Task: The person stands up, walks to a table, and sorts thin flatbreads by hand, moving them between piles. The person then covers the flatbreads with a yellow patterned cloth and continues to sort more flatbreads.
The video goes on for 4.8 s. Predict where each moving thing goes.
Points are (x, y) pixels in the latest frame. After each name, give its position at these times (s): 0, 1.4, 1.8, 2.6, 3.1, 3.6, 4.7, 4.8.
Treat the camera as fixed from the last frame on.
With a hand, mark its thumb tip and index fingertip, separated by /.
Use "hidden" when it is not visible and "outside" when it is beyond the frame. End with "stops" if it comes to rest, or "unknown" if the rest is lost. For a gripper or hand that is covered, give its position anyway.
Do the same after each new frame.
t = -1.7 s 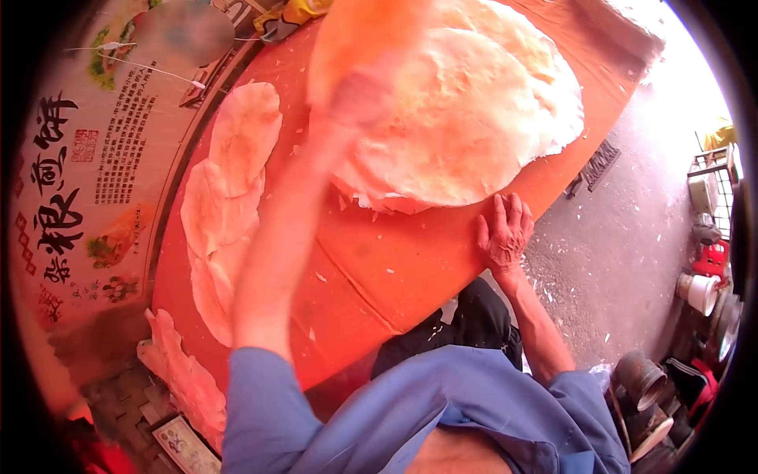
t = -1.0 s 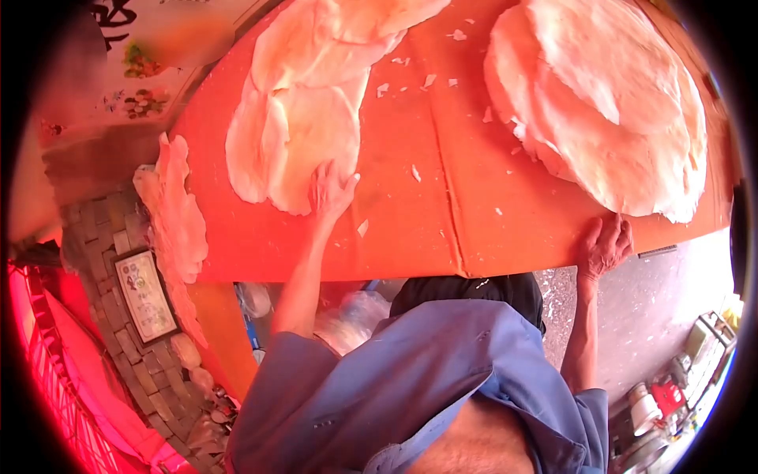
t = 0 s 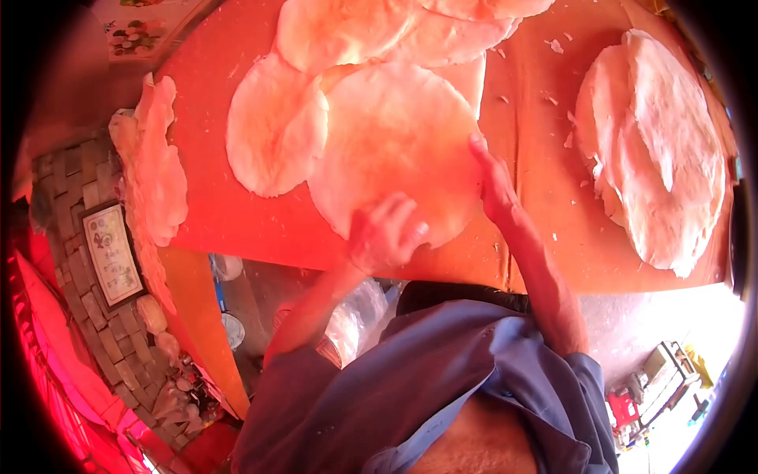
thin round flatbread: (397, 152) (532, 214) (519, 201) (479, 193) (581, 112) (671, 124) stops
thin round flatbread: (486, 6) (486, 6) (486, 6) (486, 6) (486, 6) (486, 6) outside outside
thin round flatbread: (343, 26) (343, 26) (343, 26) (343, 26) (343, 26) (343, 26) (353, 15) (353, 14)
left hand: (417, 218)/(410, 209) (530, 261)/(538, 238) (528, 287)/(527, 249) (448, 231)/(443, 201) (450, 201)/(440, 173) (402, 75)/(393, 50) unknown
right hand: (473, 141)/(454, 154) (611, 221)/(585, 211) (589, 204)/(604, 188) (558, 165)/(569, 155) (707, 165)/(703, 158) (648, 193)/(655, 185) unknown

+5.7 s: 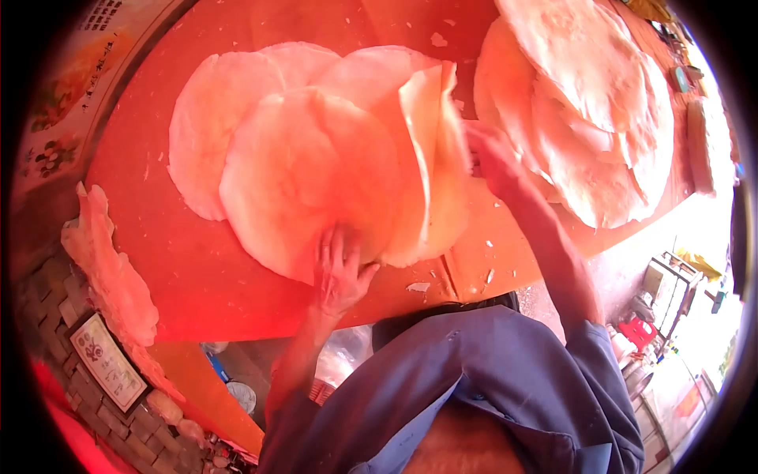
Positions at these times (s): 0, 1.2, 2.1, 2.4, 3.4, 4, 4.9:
thin round flatbread: (431, 166) (588, 131) (588, 131) (588, 131) (588, 131) hidden hidden
thin round flatbread: (308, 184) (420, 228) hidden hidden hidden hidden hidden
thin round flatbread: (211, 124) (211, 124) (211, 124) (211, 124) (266, 130) (464, 158) (591, 69)
thin round flatbread: (302, 62) (302, 62) (302, 62) (326, 135) (204, 134) (276, 117) (290, 126)
left hand: (376, 264)/(360, 232) (459, 284)/(456, 285) (338, 219)/(318, 199) (326, 216)/(307, 196) (267, 200)/(243, 183) (309, 206)/(292, 183) (229, 194)/(220, 195)
right hand: (468, 109)/(448, 130) (510, 237)/(503, 210) (649, 149)/(640, 141) (461, 151)/(447, 154) (307, 140)/(305, 115) (554, 116)/(555, 69) (389, 115)/(389, 117)

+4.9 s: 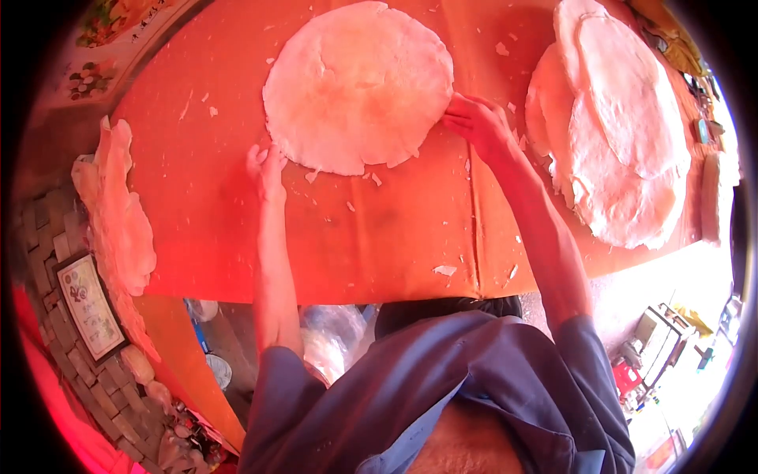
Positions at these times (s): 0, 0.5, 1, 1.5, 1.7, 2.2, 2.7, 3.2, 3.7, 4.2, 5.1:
thin round flatbread: (358, 89) (379, 79) (608, 66) stops
left hand: (274, 143)/(262, 144) (304, 148)/(314, 138) (384, 166)/(375, 155) (388, 162)/(378, 155) (395, 162)/(382, 156) (438, 162)/(414, 155) (475, 159)/(460, 145) (495, 132)/(481, 125) (486, 134)/(472, 128) stops
right hand: (460, 96)/(452, 101) (455, 47)/(461, 49) (652, 130)/(647, 135) (642, 170)/(663, 156) (610, 170)/(634, 145) (650, 195)/(658, 174) (730, 217)/(734, 213) (689, 76)/(687, 77) (641, 30)/(646, 33) unknown

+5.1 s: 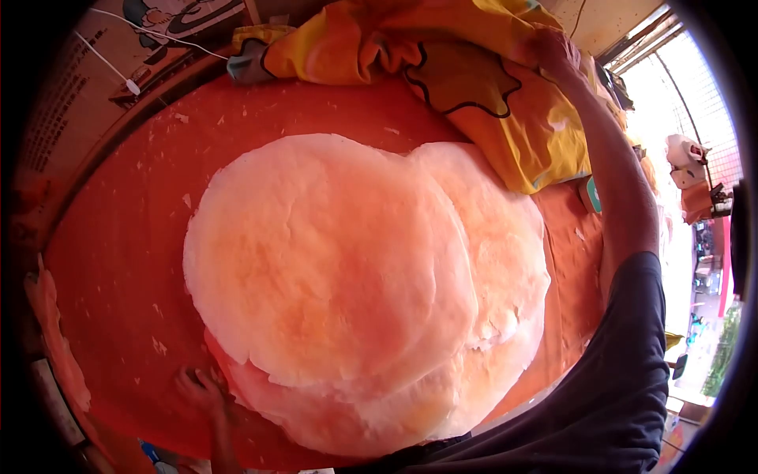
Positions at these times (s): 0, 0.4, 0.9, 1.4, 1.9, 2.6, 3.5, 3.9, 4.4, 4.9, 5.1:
yellow patterned cloth: (462, 71) (487, 163) (448, 190) (310, 369) (381, 287) (437, 358) (376, 304) (332, 358) (327, 355) (372, 264) (359, 293)
left hand: (195, 371)/(185, 368) (196, 371)/(184, 367) (197, 372)/(185, 369) (203, 366)/(185, 359) (196, 384)/(193, 366) outside (79, 286)/(92, 278) outside outside outside outside
right hand: (528, 38)/(538, 27) (535, 334)/(544, 333) (454, 199)/(467, 193) outside (468, 448)/(502, 435) (573, 418)/(571, 410) outside outside (531, 374)/(519, 371) (572, 351)/(569, 352) (543, 344)/(546, 345)

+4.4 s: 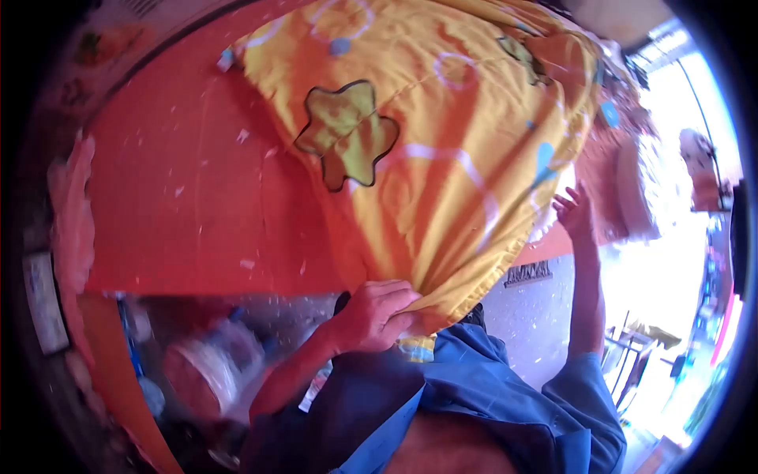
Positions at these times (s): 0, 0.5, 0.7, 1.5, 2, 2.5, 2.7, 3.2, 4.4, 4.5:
yellow patterned cloth: (420, 136) (419, 146) (405, 156) (172, 142) stops
thin round flatbread: hidden hidden hidden hidden (84, 239) (84, 239) (84, 239) (84, 239) (68, 254) (69, 254)
left hand: (407, 315)/(413, 300) (419, 305)/(418, 297) (418, 307)/(416, 296) (291, 377)/(288, 376) (214, 346)/(212, 340) (168, 335)/(167, 328) (144, 331)/(144, 325) (85, 301)/(85, 298) (73, 273)/(74, 264) (73, 274)/(74, 265)
right hand: (574, 184)/(563, 190) (600, 195)/(598, 201) (577, 199)/(578, 208) (359, 211)/(359, 191) (344, 178)/(353, 163) (159, 201)/(160, 189) (125, 238)/(124, 225) (123, 237)/(121, 225) (67, 270)/(66, 268) (70, 272)/(68, 269)

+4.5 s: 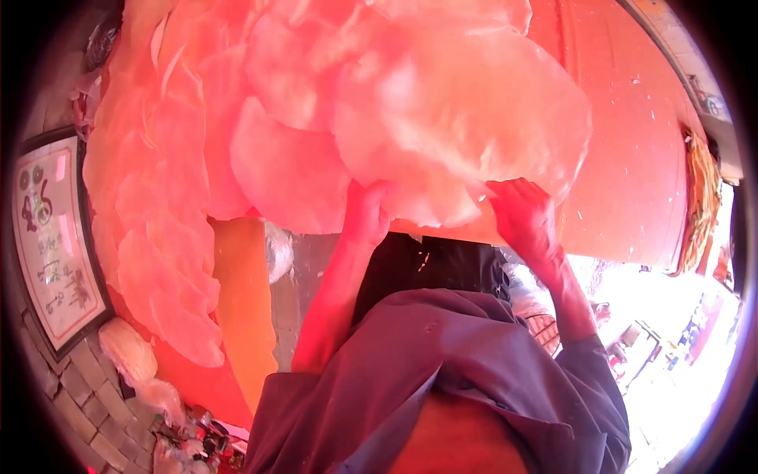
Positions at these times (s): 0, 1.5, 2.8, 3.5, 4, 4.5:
thin round flatbread: (462, 118) (486, 8) hidden hidden hidden hidden
thin round flatbread: hidden (423, 81) (548, 35) (486, 50) (486, 50) hidden
thin round flatbread: hidden hidden hidden (283, 15) (497, 53) (497, 53)
thin round flatbread: hidden hidden (399, 106) (399, 106) (399, 106) (313, 132)
left hand: (389, 183)/(384, 152) (347, 36)/(343, 31) (307, 87)/(288, 75) outside outside (238, 156)/(237, 143)
right hand: (504, 196)/(498, 184) (520, 137)/(532, 127) (645, 68)/(637, 60) (556, 137)/(574, 126) (555, 149)/(564, 139) (414, 144)/(434, 128)

